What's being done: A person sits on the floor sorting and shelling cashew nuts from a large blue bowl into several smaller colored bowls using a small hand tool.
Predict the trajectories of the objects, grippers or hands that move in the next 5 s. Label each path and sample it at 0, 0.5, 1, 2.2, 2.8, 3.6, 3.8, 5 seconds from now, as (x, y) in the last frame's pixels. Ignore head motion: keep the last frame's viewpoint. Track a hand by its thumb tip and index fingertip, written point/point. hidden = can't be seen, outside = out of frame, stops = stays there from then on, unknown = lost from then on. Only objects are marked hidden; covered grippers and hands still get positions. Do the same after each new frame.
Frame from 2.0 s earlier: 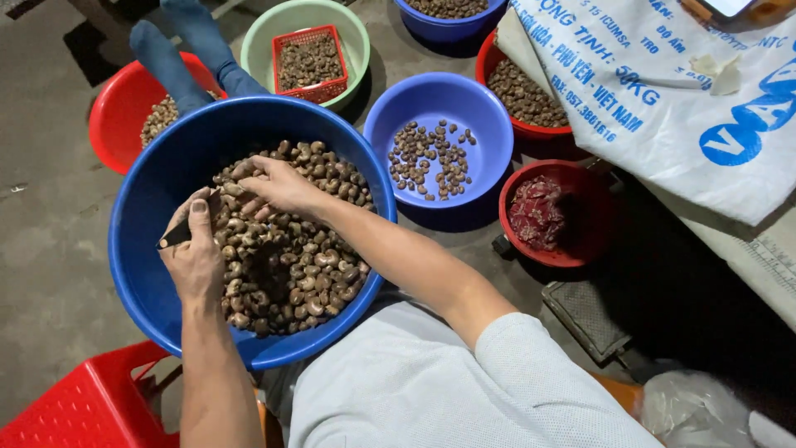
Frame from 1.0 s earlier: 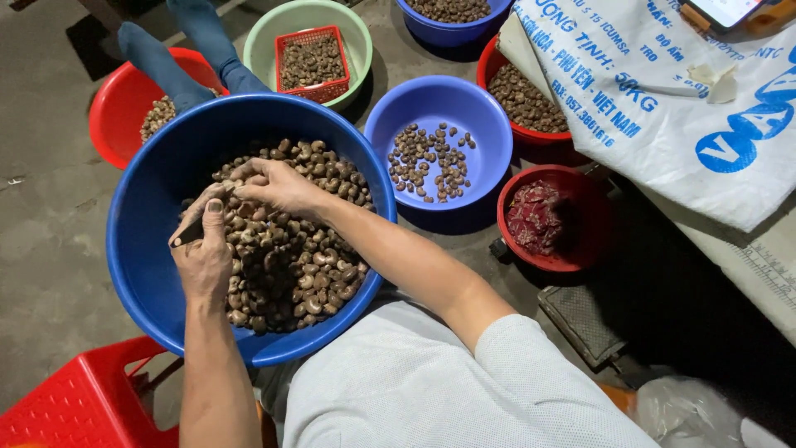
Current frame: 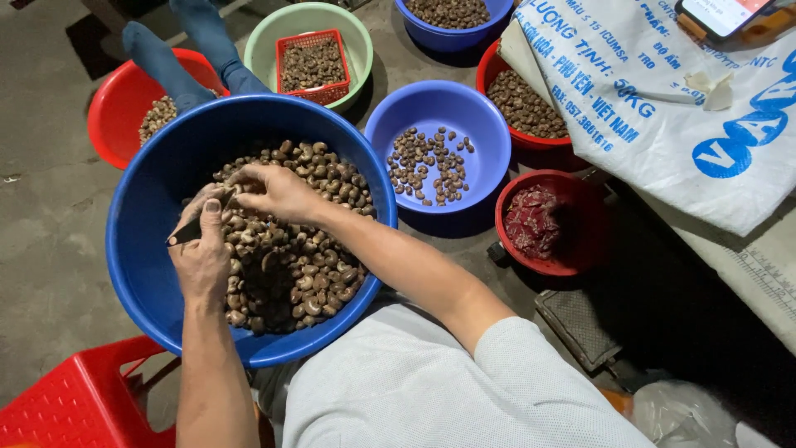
small dark peeling knife: (194, 227) (190, 227) (187, 228) (182, 232) (182, 233) (186, 231) (182, 230) (166, 226)
left hand: (210, 199)/(214, 189) (205, 203)/(209, 193) (205, 200)/(212, 191) (195, 205)/(205, 195) (203, 202)/(213, 196) (209, 205)/(217, 199) (198, 205)/(209, 200) (173, 208)/(184, 193)
right hand: (238, 200)/(233, 182) (240, 202)/(232, 182) (239, 205)/(237, 187) (236, 194)/(232, 206) (239, 194)/(232, 198) (237, 198)/(233, 194) (238, 197)/(232, 191) (306, 122)/(297, 106)

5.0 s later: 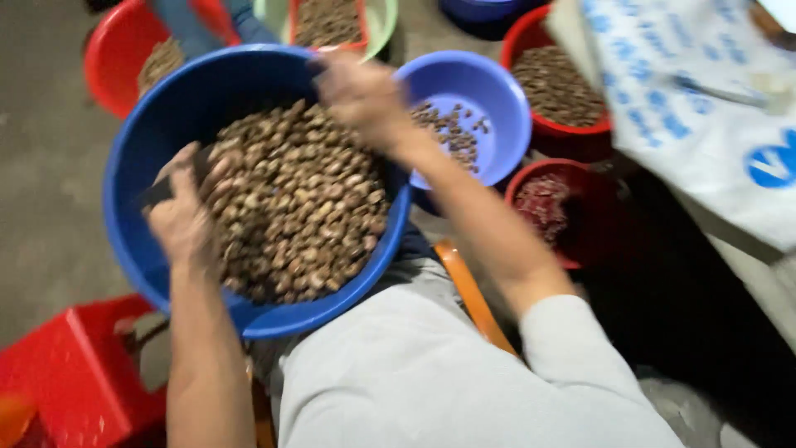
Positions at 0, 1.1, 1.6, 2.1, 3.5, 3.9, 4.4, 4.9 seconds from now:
small dark peeling knife: (172, 183) (205, 185) (204, 186) (201, 186) (167, 191) (167, 185) (167, 183) (190, 181)
left hand: (180, 164)/(191, 150) (225, 161)/(233, 155) (228, 158)/(232, 151) (225, 159)/(231, 153) (181, 166)/(195, 157) (176, 162)/(190, 150) (183, 160)/(193, 151) (203, 155)/(212, 148)
right hand: (325, 84)/(318, 65) (259, 144)/(251, 126) (253, 157)/(249, 141) (251, 166)/(248, 147) (442, 97)/(451, 83) (282, 97)/(270, 81) (271, 172)/(273, 165) (246, 172)/(247, 151)

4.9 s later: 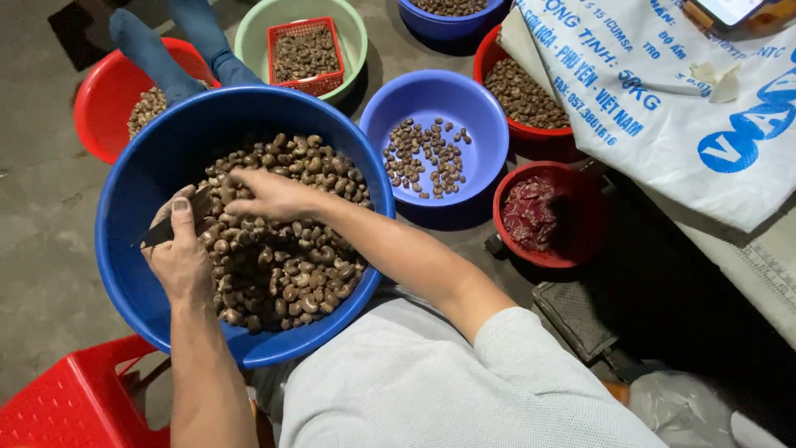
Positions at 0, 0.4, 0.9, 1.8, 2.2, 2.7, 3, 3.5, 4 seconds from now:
left hand: (180, 198)/(189, 190) (187, 199)/(195, 188) (201, 198)/(210, 186) (201, 195)/(208, 185) (190, 196)/(201, 184) (184, 201)/(193, 190) (191, 198)/(193, 188) (185, 201)/(198, 190) (173, 201)/(172, 195)
right hand: (226, 211)/(226, 190) (226, 176)/(222, 180) (228, 196)/(221, 172) (229, 195)/(213, 181) (230, 179)/(211, 176) (227, 195)/(208, 174) (341, 96)/(335, 67) (413, 124)/(429, 101) (234, 192)/(212, 184)

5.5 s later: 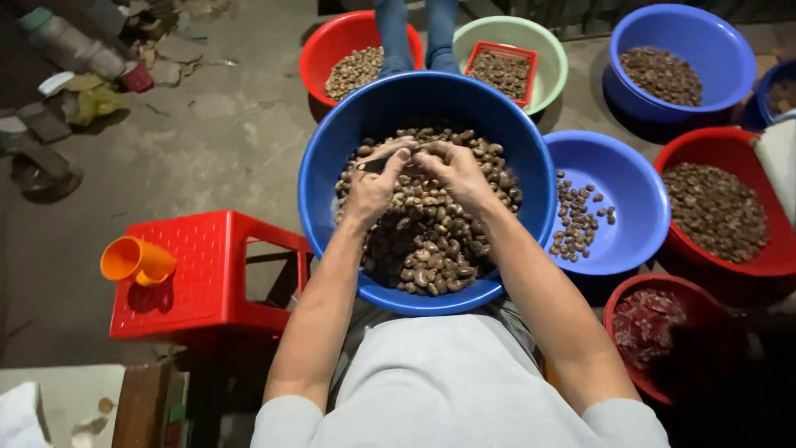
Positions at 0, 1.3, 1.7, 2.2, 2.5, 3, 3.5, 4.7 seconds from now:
small dark peeling knife: (381, 163) (371, 156) (378, 159) (372, 157) (376, 158) (361, 154) (366, 153) (369, 154)
left hand: (409, 152)/(415, 144) (395, 140)/(402, 135) (408, 145)/(412, 135) (400, 140)/(405, 133) (406, 143)/(413, 135) (381, 142)/(383, 133) (389, 143)/(388, 133) (394, 138)/(403, 134)
right hand: (421, 157)/(419, 148) (414, 157)/(417, 144) (428, 142)/(424, 128) (419, 153)/(418, 138) (423, 146)/(424, 137) (598, 122)/(596, 113) (596, 133)/(599, 127) (421, 154)/(433, 136)

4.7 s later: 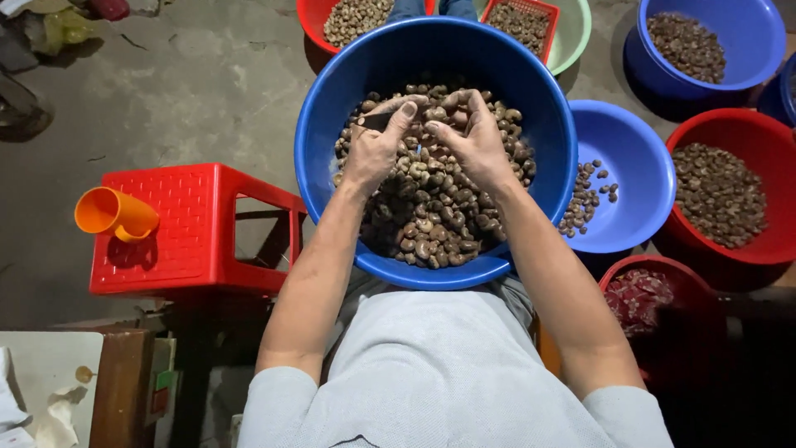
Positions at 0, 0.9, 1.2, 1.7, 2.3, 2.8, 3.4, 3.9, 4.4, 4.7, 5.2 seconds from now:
left hand: (411, 105)/(420, 101) (415, 111)/(421, 105) (417, 110)/(422, 102) (409, 108)/(415, 101) (402, 118)/(404, 107) (404, 110)/(402, 95) (406, 109)/(404, 97) (422, 113)/(426, 105) (420, 106)/(424, 101) (419, 103)/(425, 99) (427, 113)/(431, 110)
right hand: (436, 124)/(450, 105) (427, 126)/(434, 111) (435, 123)/(426, 125) (442, 122)/(426, 126) (588, 186)/(583, 199) (573, 78)/(570, 69) (419, 182)/(417, 167) (432, 120)/(433, 113) (434, 117)/(444, 106) (431, 121)/(443, 107) (432, 127)/(436, 101)

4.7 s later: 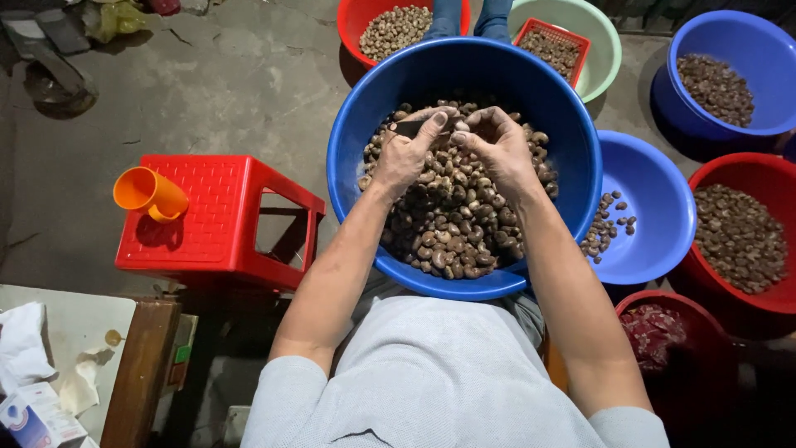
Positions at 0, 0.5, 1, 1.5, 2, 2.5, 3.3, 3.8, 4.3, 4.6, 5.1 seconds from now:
cashew nut: hidden hidden hidden hidden hidden hidden (452, 142) (462, 131) (467, 132) (497, 114) hidden
left hand: (449, 116)/(455, 113) (456, 127)/(460, 124) (453, 128)/(455, 124) (448, 116)/(452, 111) (438, 123)/(443, 113) (444, 120)/(442, 105) (447, 123)/(451, 121) (454, 124)/(460, 121) (452, 126)/(460, 117) (453, 122)/(456, 114) (443, 126)/(448, 112)
right hand: (457, 135)/(470, 123) (458, 141)/(464, 116) (461, 144)/(463, 121) (466, 128)/(464, 123) (631, 172)/(625, 176) (647, 124)/(655, 105) (454, 159)/(456, 143) (463, 139)/(495, 90) (465, 145)/(472, 116) (497, 126)/(501, 104) (667, 134)/(690, 110)

